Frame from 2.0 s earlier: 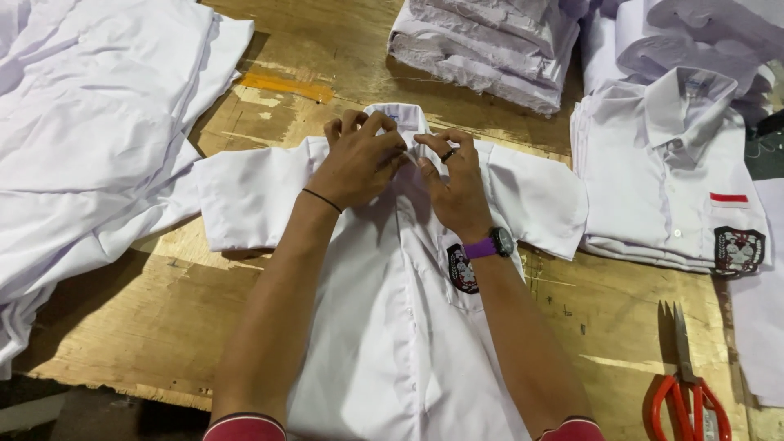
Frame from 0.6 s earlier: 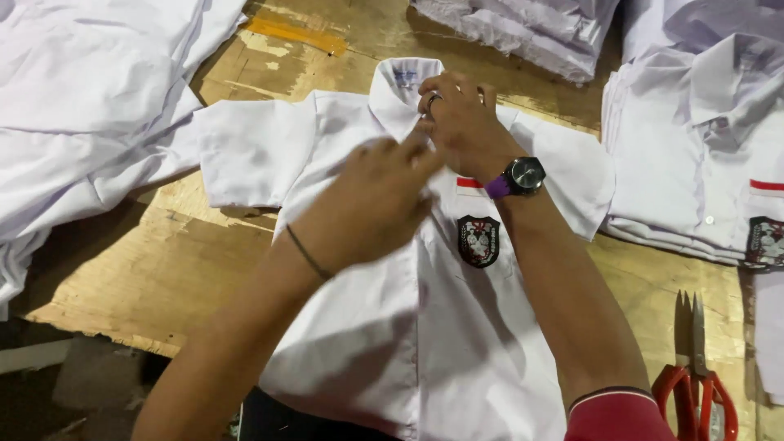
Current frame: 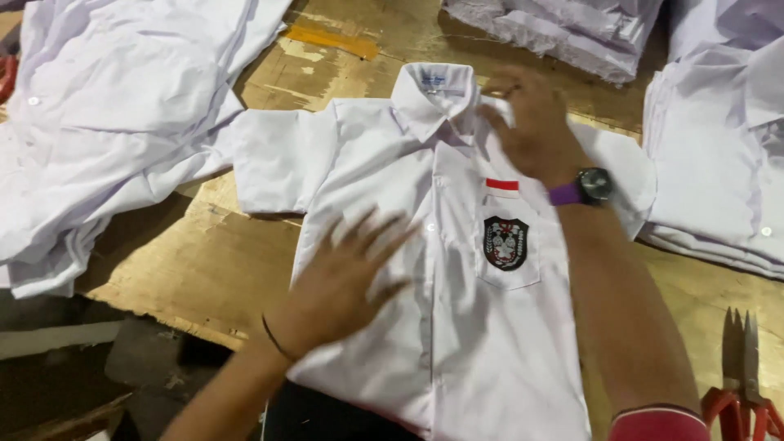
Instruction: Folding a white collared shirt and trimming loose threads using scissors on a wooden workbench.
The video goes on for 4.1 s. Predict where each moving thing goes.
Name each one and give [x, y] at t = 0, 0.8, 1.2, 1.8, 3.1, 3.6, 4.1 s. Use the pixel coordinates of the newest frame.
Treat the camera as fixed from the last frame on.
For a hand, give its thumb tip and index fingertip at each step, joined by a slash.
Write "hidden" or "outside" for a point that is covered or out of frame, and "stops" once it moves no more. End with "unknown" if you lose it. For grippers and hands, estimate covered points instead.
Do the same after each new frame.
white collared short-sleeve shirt with badge: [432, 257] [422, 253] [429, 251] [425, 259] [421, 240] [420, 235] [417, 250]
left hand: [411, 285]/[418, 228] [292, 122]/[266, 112] [254, 131]/[233, 109] [458, 377]/[460, 318] unknown
right hand: [479, 104]/[485, 93] [570, 122]/[603, 136] [569, 129]/[611, 133] [430, 139]/[433, 126] [425, 117]/[430, 112] [430, 110]/[435, 102] [453, 143]/[444, 122]

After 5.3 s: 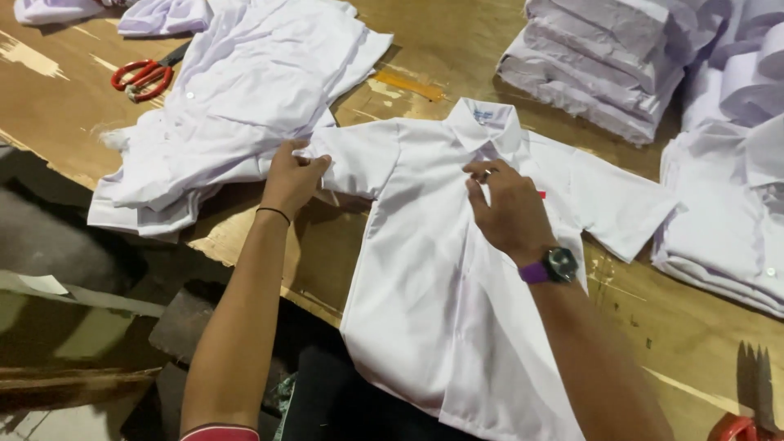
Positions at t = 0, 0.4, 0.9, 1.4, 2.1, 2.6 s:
white collared short-sleeve shirt with badge: [463, 257] [454, 247] [448, 224] [445, 229] [466, 251] [459, 260]
left hand: [329, 159]/[308, 143] [326, 187]/[316, 134] [337, 207]/[340, 164] [322, 215]/[327, 181] [322, 305]/[308, 292] [353, 386]/[352, 380]
right hand: [471, 181]/[466, 175] [347, 117]/[345, 117] [308, 130]/[320, 137] [295, 143]/[308, 138] [563, 380]/[571, 351] outside

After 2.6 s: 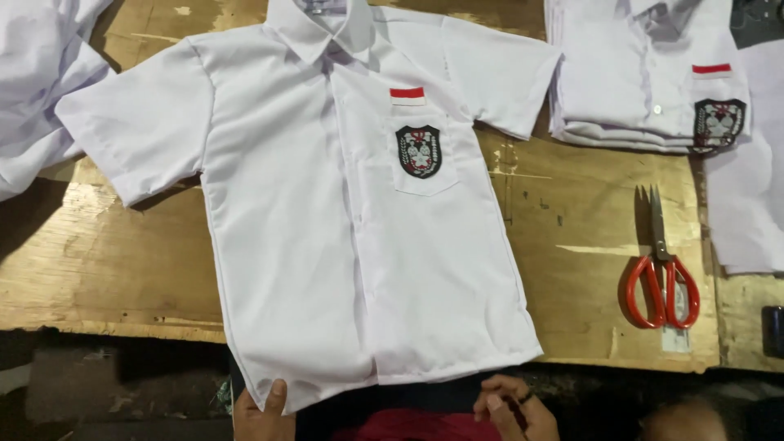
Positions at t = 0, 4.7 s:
white collared short-sleeve shirt with badge: [355, 196] [333, 166]
left hand: [281, 376]/[283, 365] [244, 304]/[282, 283]
right hand: [491, 394]/[482, 388] [266, 5]/[292, 29]

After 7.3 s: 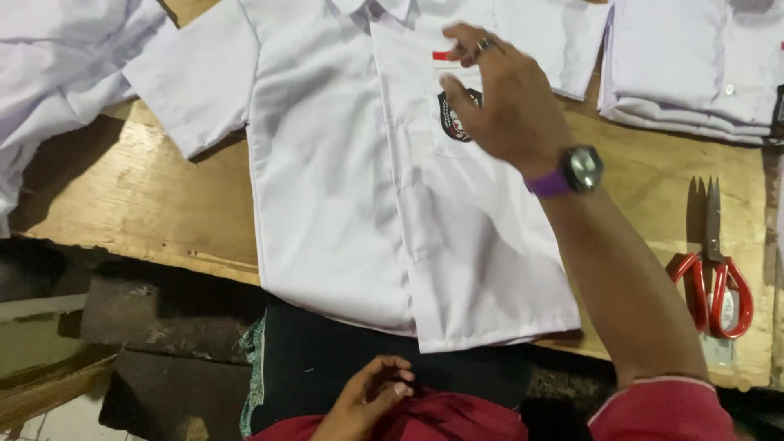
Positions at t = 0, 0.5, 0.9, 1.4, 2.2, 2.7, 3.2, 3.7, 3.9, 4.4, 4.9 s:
white collared short-sleeve shirt with badge: [398, 165] [386, 156] [387, 143] [387, 148] [396, 175] [393, 190] [399, 154] [400, 151] [399, 142] [399, 155] [395, 162]
left hand: [404, 386]/[408, 368] [427, 354]/[424, 357] [443, 355]/[444, 354] [434, 417]/[444, 402] [406, 260]/[411, 242] [355, 352]/[368, 328] [281, 320]/[284, 297] [436, 125]/[431, 75] [433, 130]/[427, 77] [431, 134]/[425, 82] [450, 123]/[430, 76]
right hand: [448, 81]/[445, 33] [376, 0]/outside [370, 5]/outside [423, 357]/[427, 291] [524, 304]/[507, 306] [430, 375]/[442, 318] [467, 324]/[474, 271] [419, 215]/[441, 159] [444, 253]/[463, 193] [490, 331]/[505, 269] [457, 109]/[488, 75]

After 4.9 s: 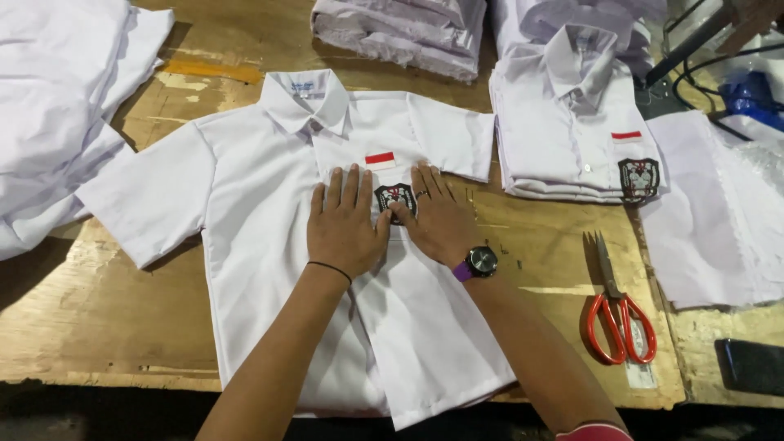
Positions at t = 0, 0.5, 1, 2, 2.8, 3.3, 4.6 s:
white collared short-sleeve shirt with badge: [345, 251] [347, 249] [340, 251] [336, 243] [339, 237] [342, 245] [340, 235]
left hand: [389, 214]/[368, 176] [390, 148]/[374, 119] [359, 82]/[328, 72] [333, 77]/[328, 66] [339, 66]/[327, 54] [417, 358]/[413, 285] [408, 366]/[424, 335]
right hand: [393, 202]/[414, 173] [392, 126]/[400, 108] [395, 121]/[383, 91] [368, 122]/[372, 104] [445, 119]/[454, 92] [410, 207]/[412, 170] [305, 131]/[314, 101]

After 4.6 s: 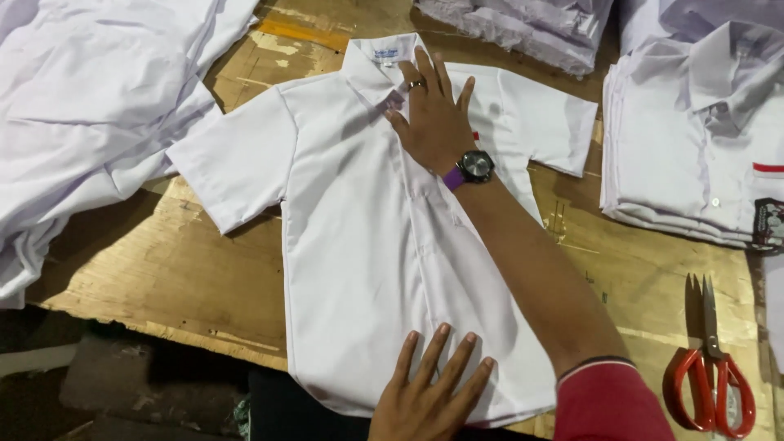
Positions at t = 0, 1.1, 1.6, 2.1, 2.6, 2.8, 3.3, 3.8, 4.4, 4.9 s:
white collared short-sleeve shirt with badge: [414, 233] [414, 214] [408, 244] [399, 257] [389, 230] [390, 230] [392, 228] [386, 224] [391, 226] [382, 217]
left hand: [469, 390]/[491, 360] [230, 141]/[205, 116] [163, 234]/[157, 245] [194, 155]/[184, 135] [426, 107]/[418, 80] [432, 105]/[415, 79] [431, 105]/[415, 65] [458, 123]/[440, 90] [233, 61]/[235, 53] [215, 84]/[212, 70]
right hand: [390, 111]/[405, 79] [402, 353]/[399, 294] [451, 388]/[427, 334] [528, 240]/[545, 203] [426, 168]/[438, 134] [456, 183]/[474, 154] [556, 258]/[578, 231] [542, 215]/[565, 190] [537, 254]/[551, 220] [529, 233]/[543, 200]

